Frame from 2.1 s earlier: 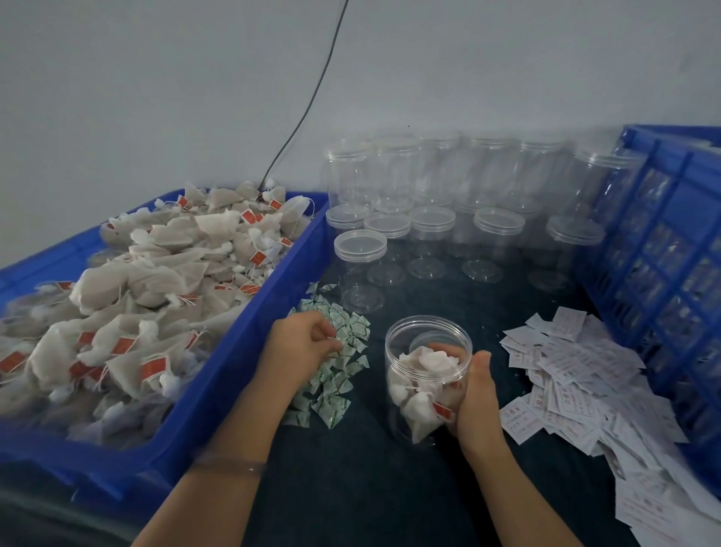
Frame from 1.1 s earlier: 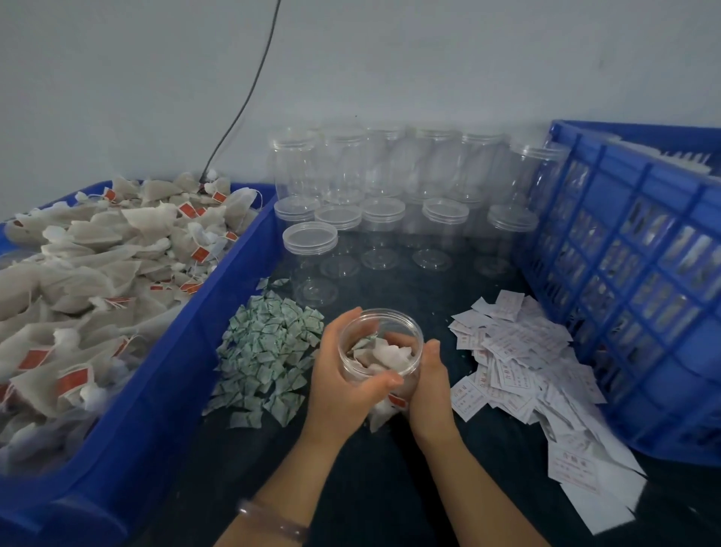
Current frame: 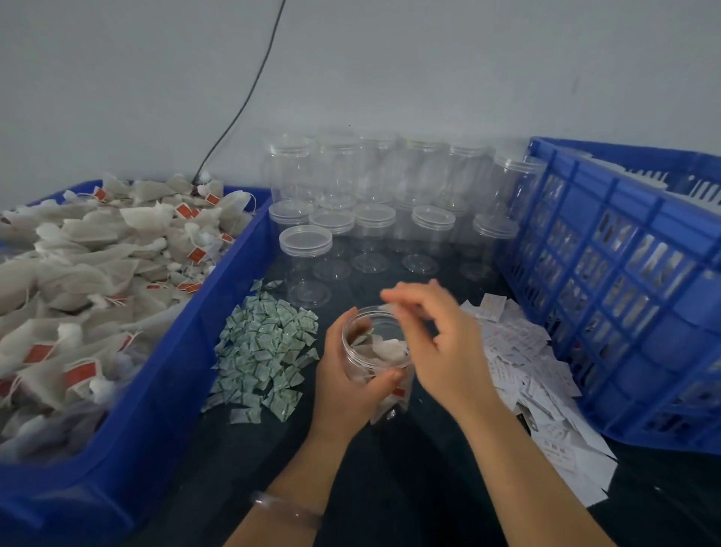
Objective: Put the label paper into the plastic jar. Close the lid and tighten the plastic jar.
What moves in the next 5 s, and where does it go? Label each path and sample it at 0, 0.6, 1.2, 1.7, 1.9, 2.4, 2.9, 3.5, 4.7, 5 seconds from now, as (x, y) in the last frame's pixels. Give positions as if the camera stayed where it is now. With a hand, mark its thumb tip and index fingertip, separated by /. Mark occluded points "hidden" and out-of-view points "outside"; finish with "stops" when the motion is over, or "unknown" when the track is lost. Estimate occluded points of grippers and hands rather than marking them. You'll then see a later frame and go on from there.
clear round jar lid: hidden hidden (398, 318) (411, 304) (372, 310) (370, 319) stops
left hand: (400, 374)/(364, 311) (397, 372)/(363, 311) (395, 370)/(363, 307) (396, 359)/(361, 303) (397, 354)/(365, 309) (397, 352)/(368, 305) (396, 347)/(368, 306) (395, 346)/(369, 310) (398, 342)/(384, 309) (398, 352)/(367, 307)
right hand: (393, 304)/(382, 294) (433, 300)/(423, 295) (407, 328)/(421, 303) (397, 316)/(410, 313) (340, 326)/(348, 264) (331, 345)/(332, 290) (334, 343)/(329, 291) (334, 340)/(331, 294) (323, 325)/(359, 294) (340, 337)/(349, 285)

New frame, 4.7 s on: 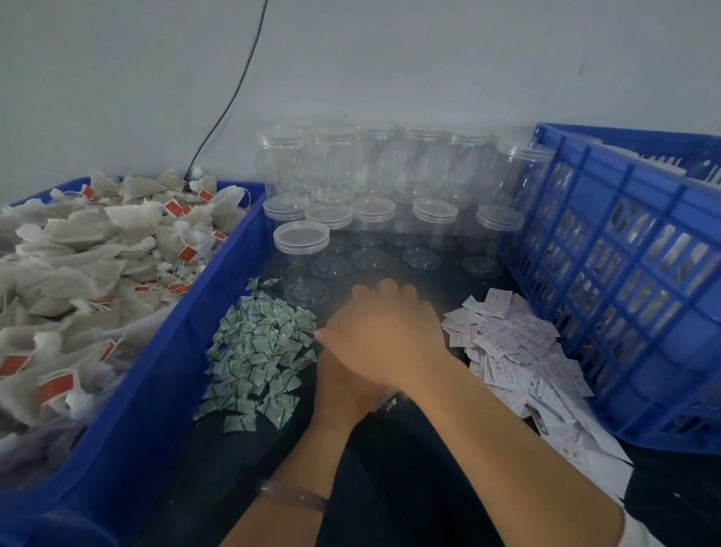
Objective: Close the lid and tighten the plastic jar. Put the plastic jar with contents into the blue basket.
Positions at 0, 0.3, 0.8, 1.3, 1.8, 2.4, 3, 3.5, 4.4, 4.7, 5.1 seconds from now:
clear plastic jar: (381, 378) (378, 363) (376, 361) (374, 358) (376, 357) (374, 355) (373, 358) (373, 358) outside outside outside
clear round jar lid: (373, 319) (374, 319) (374, 320) (375, 320) (374, 321) (371, 321) (373, 322) (371, 321) outside outside outside
left hand: (399, 344)/(384, 309) (400, 354)/(366, 307) (400, 354)/(367, 306) (399, 355)/(373, 307) (400, 359)/(370, 311) (415, 355)/(376, 308) (414, 368)/(376, 308) (417, 360)/(389, 313) outside outside outside
right hand: (319, 328)/(357, 293) (337, 340)/(347, 284) (339, 347)/(365, 288) (339, 351)/(380, 294) (348, 357)/(371, 290) (335, 340)/(353, 271) (335, 337)/(359, 290) (333, 334)/(362, 297) outside outside outside

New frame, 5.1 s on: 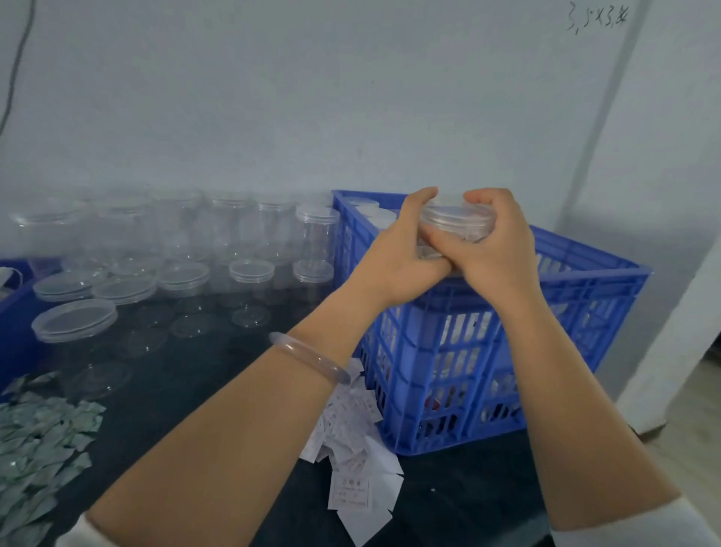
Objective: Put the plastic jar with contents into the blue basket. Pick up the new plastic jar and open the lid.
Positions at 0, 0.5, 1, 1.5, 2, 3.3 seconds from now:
clear plastic jar: (454, 242) (446, 257) hidden hidden hidden hidden
clear round jar lid: (456, 212) (446, 238) hidden hidden hidden hidden
left hand: (452, 259)/(438, 187) (456, 259)/(434, 234) (450, 259)/(418, 278) (449, 261)/(422, 281) (439, 260)/(424, 285) (119, 317)/(84, 295)
right hand: (419, 225)/(463, 195) (428, 250)/(451, 233) (431, 270)/(452, 273) (431, 269)/(428, 290) (432, 251)/(454, 269) (164, 335)/(175, 320)

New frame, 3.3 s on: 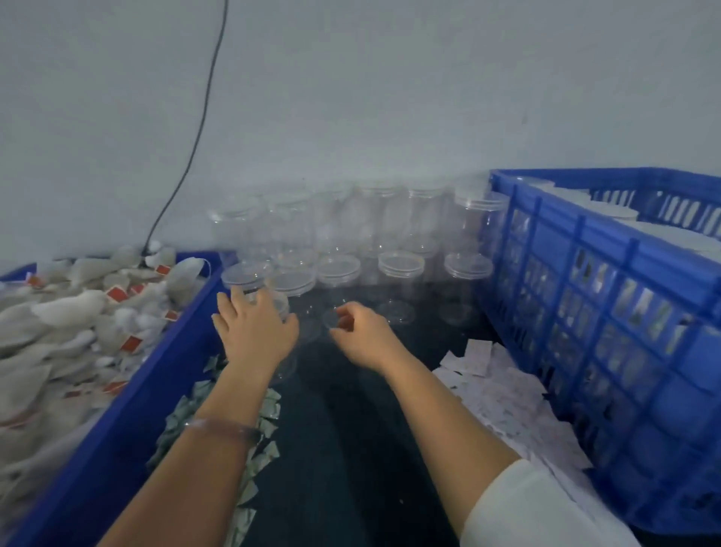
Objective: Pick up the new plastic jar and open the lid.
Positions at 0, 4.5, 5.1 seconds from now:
clear plastic jar: (268, 338) (332, 487) (337, 464)
clear round jar lid: (261, 305) (334, 426) (285, 386)
left hand: (290, 310)/(260, 287) (378, 445)/(364, 379) (286, 346)/(307, 357)
right hand: (328, 331)/(334, 314) (310, 386)/(370, 305) (304, 483)/(354, 389)

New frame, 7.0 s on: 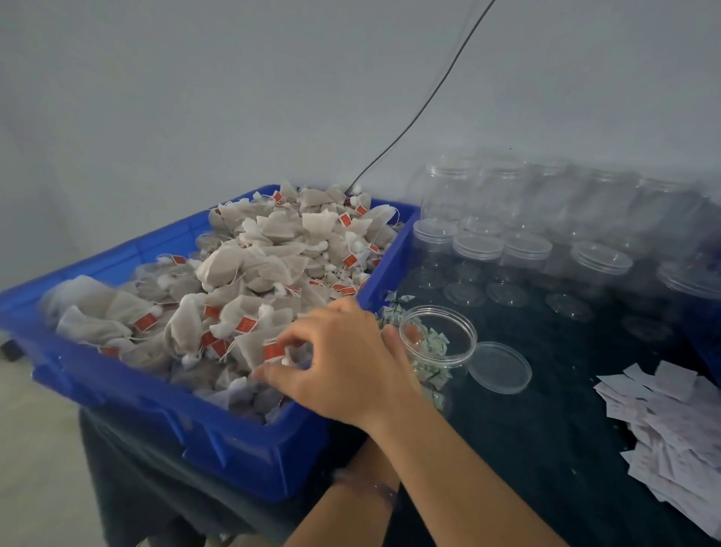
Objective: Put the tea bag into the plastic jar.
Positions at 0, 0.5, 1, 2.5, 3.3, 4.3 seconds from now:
clear plastic jar: hidden hidden (426, 355) (408, 415) stops
white tea bag with red tag: hidden hidden hidden (306, 285) (411, 405) (404, 416)
right hand: (251, 361)/(271, 342) (271, 339)/(276, 343) (405, 317)/(429, 288) (380, 455)/(411, 361) (383, 443)/(418, 356) (379, 448)/(413, 356)

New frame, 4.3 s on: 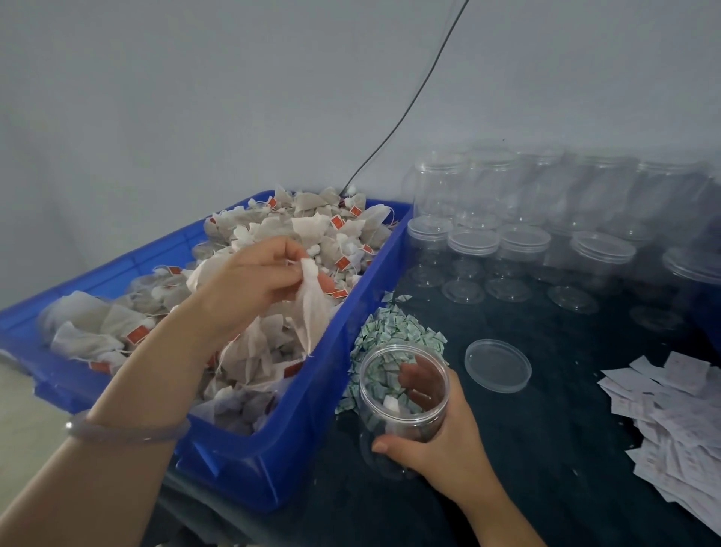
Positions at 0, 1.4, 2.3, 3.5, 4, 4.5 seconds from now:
white tea bag with red tag: (312, 307) (394, 392) (393, 392) (385, 402) (390, 385) (390, 385)
white tea bag with red tag: hidden hidden (302, 314) (399, 405) stops
left hand: (298, 268)/(312, 272) (319, 320)/(320, 319) (301, 303)/(326, 294) (433, 360)/(430, 374) (345, 285)/(347, 288) (333, 285)/(333, 287)

